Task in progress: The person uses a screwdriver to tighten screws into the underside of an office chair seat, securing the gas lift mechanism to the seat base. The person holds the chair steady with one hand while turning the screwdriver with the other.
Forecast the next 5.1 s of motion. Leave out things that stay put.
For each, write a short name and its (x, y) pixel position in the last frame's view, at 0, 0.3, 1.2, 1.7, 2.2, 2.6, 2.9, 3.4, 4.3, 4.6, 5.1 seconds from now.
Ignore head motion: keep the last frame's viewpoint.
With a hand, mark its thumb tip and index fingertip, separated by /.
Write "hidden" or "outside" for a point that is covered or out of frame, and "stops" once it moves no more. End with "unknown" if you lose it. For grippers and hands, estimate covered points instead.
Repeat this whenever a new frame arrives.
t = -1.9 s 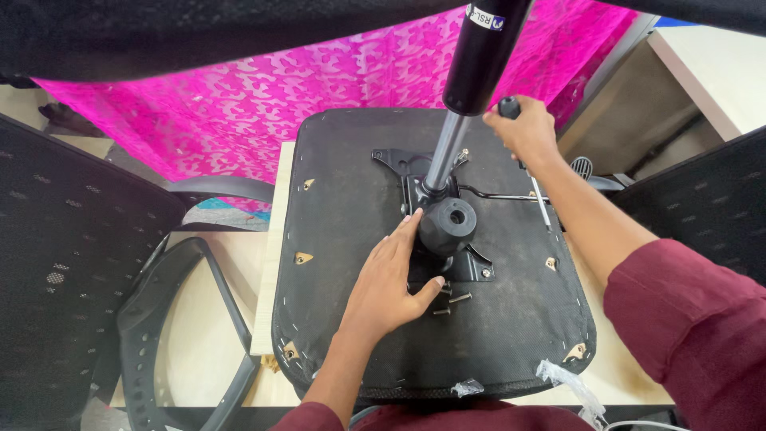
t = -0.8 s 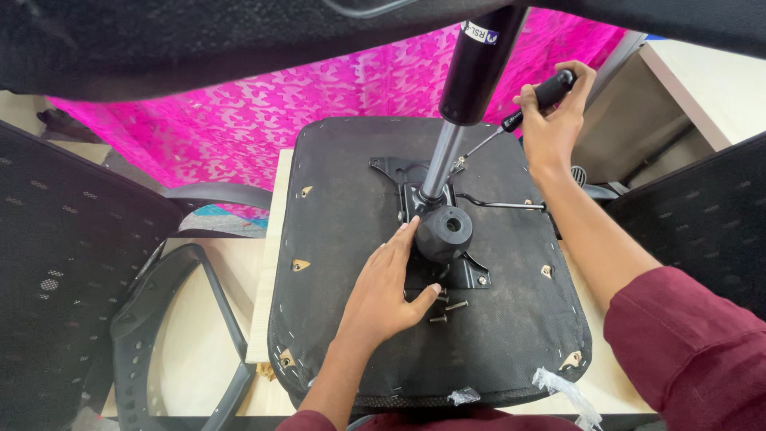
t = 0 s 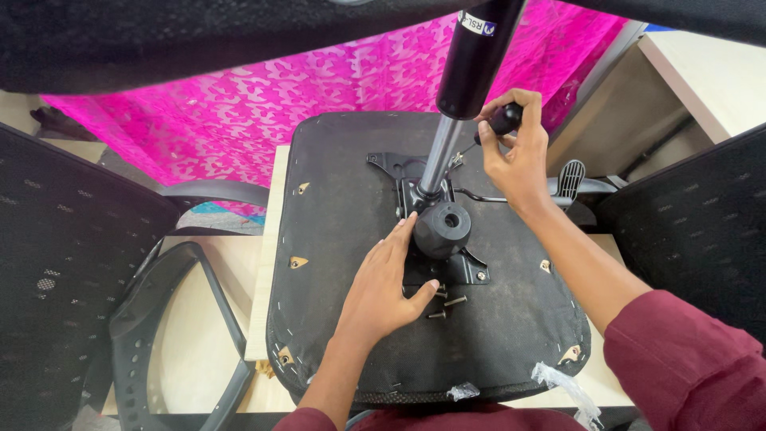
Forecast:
black-handled screwdriver: (487, 133) (496, 113) (492, 105) (491, 102) (500, 98) (496, 101) (496, 102) (503, 106) (494, 102) stops
right hand: (482, 123)/(502, 102) (507, 77)/(532, 43) (512, 62)/(520, 29) (495, 78)/(519, 31) (507, 77)/(529, 41) (508, 64)/(531, 47) (514, 69)/(526, 29) (510, 69)/(537, 53) (500, 65)/(519, 38) (503, 58)/(515, 23) (516, 52)/(525, 21)

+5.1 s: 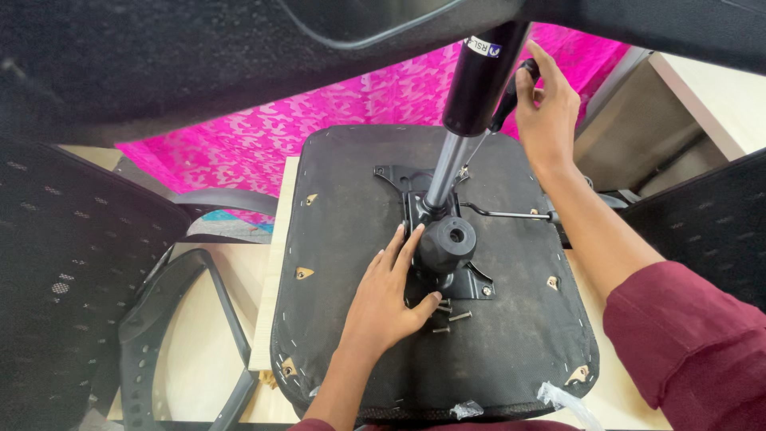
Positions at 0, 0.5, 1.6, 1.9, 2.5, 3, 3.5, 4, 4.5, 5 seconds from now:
black-handled screwdriver: (499, 117) (497, 118) (477, 165) (477, 165) (477, 163) (475, 155) stops
right hand: (520, 69)/(529, 40) (506, 82)/(520, 56) (459, 169)/(472, 166) (464, 164)/(467, 157) stops

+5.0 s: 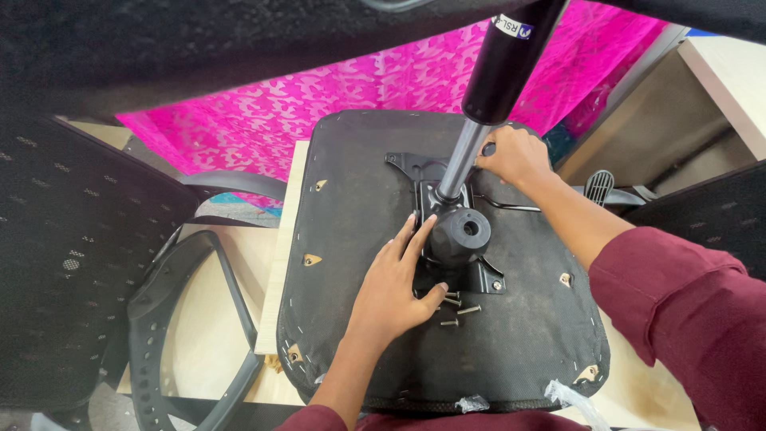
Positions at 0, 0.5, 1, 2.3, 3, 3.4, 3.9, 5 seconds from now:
black-handled screwdriver: (490, 150) (490, 151) (489, 153) (532, 162) (536, 118) (543, 114) (538, 118) (518, 112)
right hand: (476, 162)/(487, 152) (478, 166)/(488, 156) (473, 160)/(487, 153) (522, 110)/(533, 101) (551, 89)/(575, 73) (567, 81)/(591, 67) (553, 88)/(577, 73) (546, 64)/(553, 38)

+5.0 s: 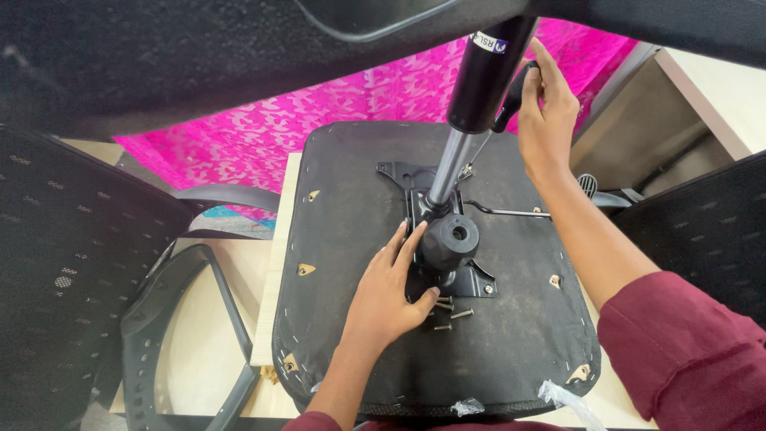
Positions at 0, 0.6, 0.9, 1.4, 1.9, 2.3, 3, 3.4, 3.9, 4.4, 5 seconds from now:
right hand: (528, 72)/(534, 47) (526, 76)/(529, 60) (518, 77)/(528, 62) (523, 76)/(525, 51) (522, 77)/(530, 52) (522, 82)/(531, 58) (527, 78)/(530, 55) (523, 85)/(532, 60) (518, 86)/(525, 66) (532, 85)/(533, 59) (517, 90)/(525, 67)

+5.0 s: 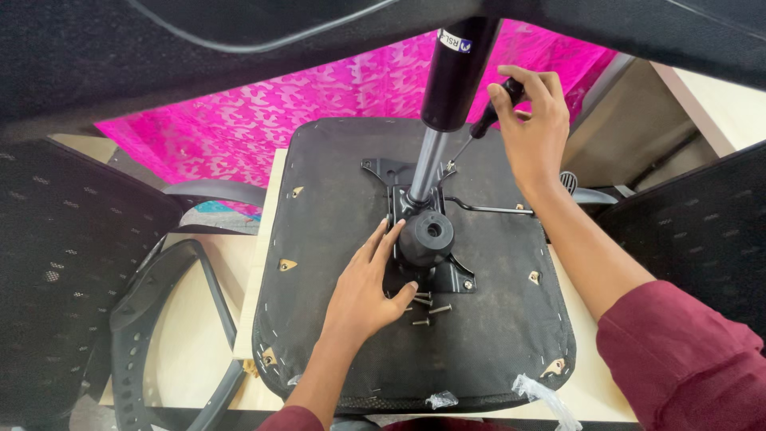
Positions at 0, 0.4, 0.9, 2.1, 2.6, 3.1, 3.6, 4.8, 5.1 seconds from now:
right hand: (496, 87)/(504, 64) (494, 85)/(500, 61) (506, 84)/(513, 52) (496, 84)/(505, 64) (502, 81)/(508, 54) (499, 82)/(508, 52) (498, 82)/(503, 61) (499, 74)/(507, 43) (497, 79)/(507, 50)

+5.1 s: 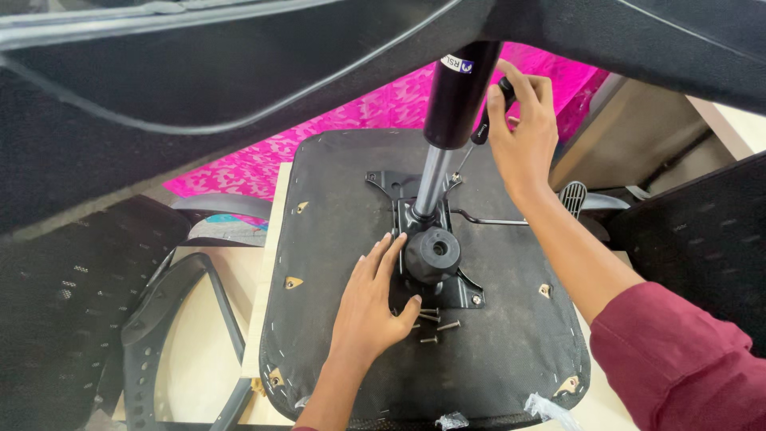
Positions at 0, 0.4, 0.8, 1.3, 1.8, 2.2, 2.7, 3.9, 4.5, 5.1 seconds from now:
left hand: (416, 299)/(399, 233) (418, 301)/(399, 238) (420, 303)/(402, 252) stops

